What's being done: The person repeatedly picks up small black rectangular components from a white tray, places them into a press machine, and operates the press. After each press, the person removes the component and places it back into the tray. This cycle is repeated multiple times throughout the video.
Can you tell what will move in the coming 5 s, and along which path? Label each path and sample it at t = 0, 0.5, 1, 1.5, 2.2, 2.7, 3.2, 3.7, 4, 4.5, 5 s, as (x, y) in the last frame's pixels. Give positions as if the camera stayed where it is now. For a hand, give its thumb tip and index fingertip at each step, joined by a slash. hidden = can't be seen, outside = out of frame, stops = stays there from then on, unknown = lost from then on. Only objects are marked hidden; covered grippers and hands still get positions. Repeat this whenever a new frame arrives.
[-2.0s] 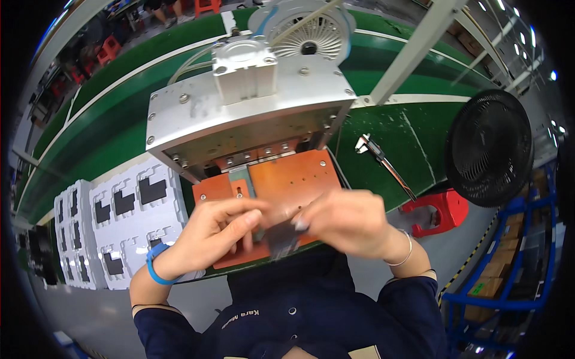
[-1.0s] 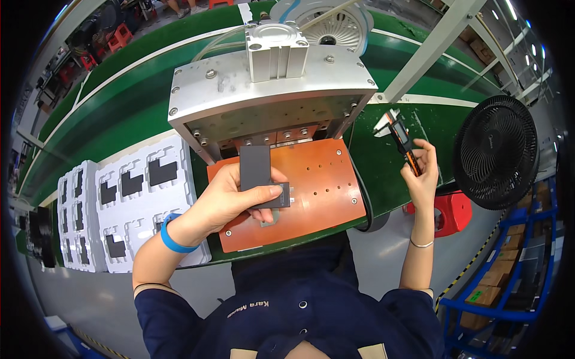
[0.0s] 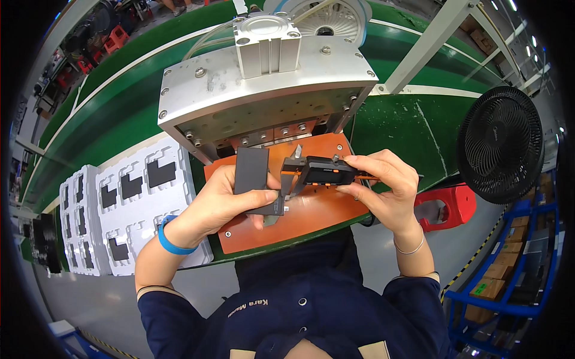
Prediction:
digital caliper: (329, 171) (327, 176) (326, 180) (328, 182) (327, 184) (329, 185) (403, 145) (393, 138) (393, 139) (391, 139) (387, 138)
black L-shaped component: (256, 185) (255, 184) (254, 183) (255, 183) (255, 183) (253, 184) (136, 229) (145, 244) stops
black L-shaped component: (118, 250) (118, 250) (118, 250) (118, 250) (118, 250) (118, 250) (118, 250) (118, 250) (118, 250) (122, 249) (168, 198)
right hand: (340, 186)/(347, 157) (340, 188)/(346, 161) (339, 196)/(346, 167) (339, 193)/(346, 166) (339, 194)/(346, 170) (343, 197)/(349, 170) (404, 158)/(407, 145) (394, 148)/(401, 138) stops

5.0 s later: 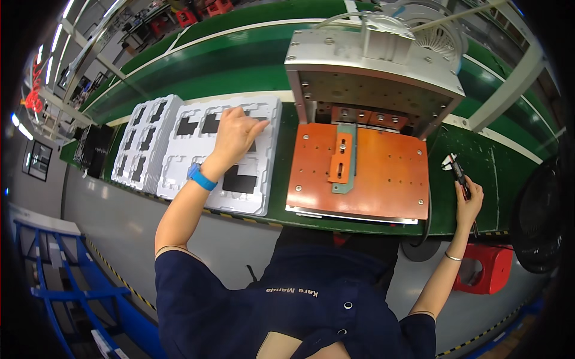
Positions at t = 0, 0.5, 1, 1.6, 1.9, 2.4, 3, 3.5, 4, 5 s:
black L-shaped component: (238, 181) (248, 184) (294, 180) (372, 175) (375, 173) (372, 173) (370, 171) (369, 171) (371, 171) (371, 159)
left hand: (265, 127)/(254, 132) (256, 172)/(246, 174) (342, 202)/(312, 183) (344, 203)/(356, 180) (344, 236)/(365, 187) (345, 243)/(366, 194) (345, 241)/(365, 192) (346, 242)/(364, 193) (343, 245)/(363, 192) (340, 234)/(360, 181)
right hand: (459, 184)/(467, 177) (459, 187)/(467, 180) (464, 182)/(477, 173) (379, 201)/(384, 182) (380, 174)/(376, 157) (385, 172)/(375, 153) (385, 170)/(379, 151) (383, 173)/(377, 152) (382, 176)/(377, 150) (381, 180)/(383, 159)

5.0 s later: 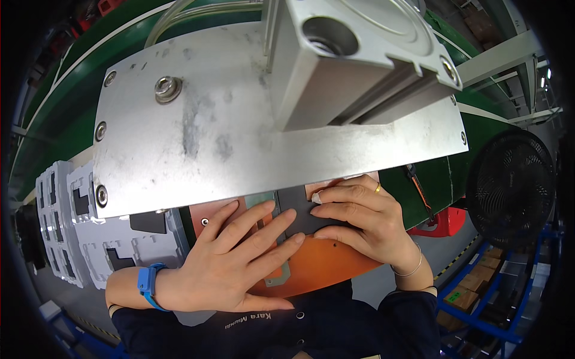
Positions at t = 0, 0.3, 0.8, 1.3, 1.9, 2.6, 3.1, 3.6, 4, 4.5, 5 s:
digital caliper: (411, 171) (411, 171) (411, 171) (411, 171) (411, 171) (411, 171) (411, 171) (411, 171) (403, 159) (413, 208) (361, 244)
black L-shaped component: (301, 212) (302, 215) (305, 221) (302, 212) (306, 221) (301, 208) (313, 217) (308, 333) (272, 239) (265, 252) (265, 258)
left hand: (290, 310)/(294, 243) (291, 309)/(293, 242) (292, 308)/(294, 242) (295, 301)/(295, 239) (295, 301)/(295, 243) (295, 284)/(297, 235) (290, 279)/(298, 233) (299, 314)/(310, 299) (282, 251)/(282, 222) (282, 256)/(284, 236) (281, 258)/(282, 244)
right hand: (320, 236)/(319, 210) (320, 236)/(320, 211) (321, 238)/(322, 215) (321, 234)/(324, 213) (321, 236)/(326, 219) (320, 231)/(326, 211) (328, 225)/(344, 210) (342, 296)/(344, 297) (409, 178)/(415, 168) (405, 223)/(427, 194) (361, 248)/(384, 224)

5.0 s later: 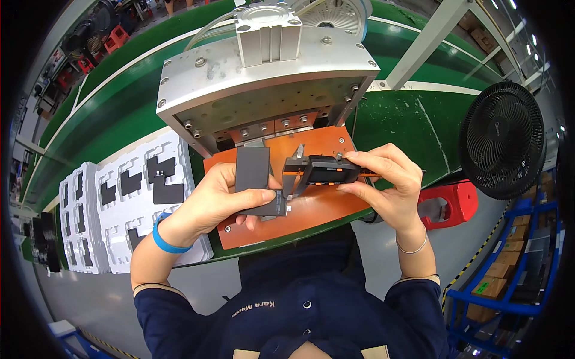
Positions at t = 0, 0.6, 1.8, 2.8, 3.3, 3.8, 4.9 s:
digital caliper: (332, 171) (332, 175) (403, 139) (388, 128) (385, 130) (386, 133) (354, 113)
black L-shaped component: (167, 191) (167, 191) (167, 191) (167, 191) (171, 188) (307, 199) (285, 168)
black L-shaped component: (256, 185) (255, 183) (210, 199) (116, 247) stops
left hand: (271, 192)/(274, 188) (269, 193)/(272, 189) (214, 211)/(224, 198) (143, 235)/(133, 222) (180, 192)/(177, 177) (295, 214)/(321, 182) (301, 235)/(300, 192)
right hand: (341, 187)/(349, 153) (340, 189)/(347, 157) (403, 161)/(412, 134) (390, 136)/(396, 125) (388, 137)/(397, 126) (395, 135)/(403, 125) (304, 167)/(291, 148)

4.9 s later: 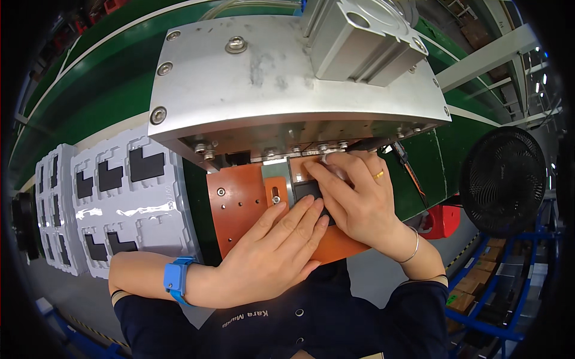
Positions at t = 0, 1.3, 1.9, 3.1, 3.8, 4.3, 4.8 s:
black L-shaped component: (310, 196) (310, 196) (316, 203) (316, 199) (315, 206) (316, 200) (312, 188)
left hand: (312, 264)/(319, 220) (303, 263)/(317, 223) (303, 274)/(309, 224) (315, 284)/(312, 217) (313, 285)/(311, 219) (313, 282)/(311, 216) (311, 269)/(309, 212)
right hand: (326, 191)/(318, 169) (327, 189)/(314, 170) (333, 228)/(335, 200) (331, 215)/(329, 196) (330, 217)/(331, 199) (330, 213)/(333, 198) (329, 209)/(334, 197)

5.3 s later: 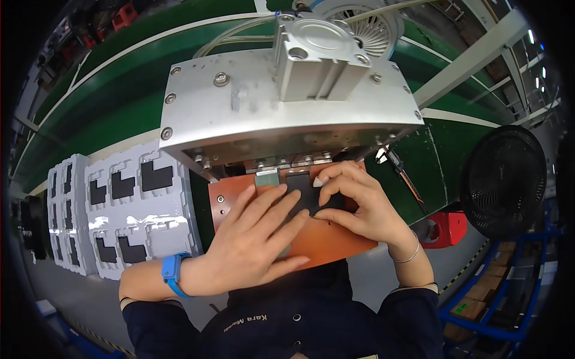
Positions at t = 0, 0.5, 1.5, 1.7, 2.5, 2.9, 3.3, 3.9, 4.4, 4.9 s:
digital caliper: (395, 162) (395, 162) (385, 206) (364, 219) (359, 224) (361, 233) (356, 233) (404, 208) (399, 162) (398, 162)
black L-shaped component: (305, 195) (278, 285) (265, 200) (266, 201) (265, 202) (265, 201) (265, 200) (247, 201) (168, 234) (169, 230)
left hand: (299, 256)/(303, 213) (306, 279)/(308, 281) (293, 224)/(291, 217) (294, 225)/(292, 217) (294, 228)/(292, 220) (294, 227)/(292, 218) (293, 226)/(290, 219) (252, 239)/(260, 223) (166, 259)/(160, 235) (113, 237)/(100, 229)
right hand: (321, 217)/(328, 203) (331, 276)/(334, 281) (380, 220)/(398, 187) (359, 227)/(379, 195) (354, 230)/(375, 201) (355, 235)/(375, 208) (352, 236)/(371, 209) (395, 217)/(414, 190) (398, 171)/(406, 162) (399, 168)/(408, 158)

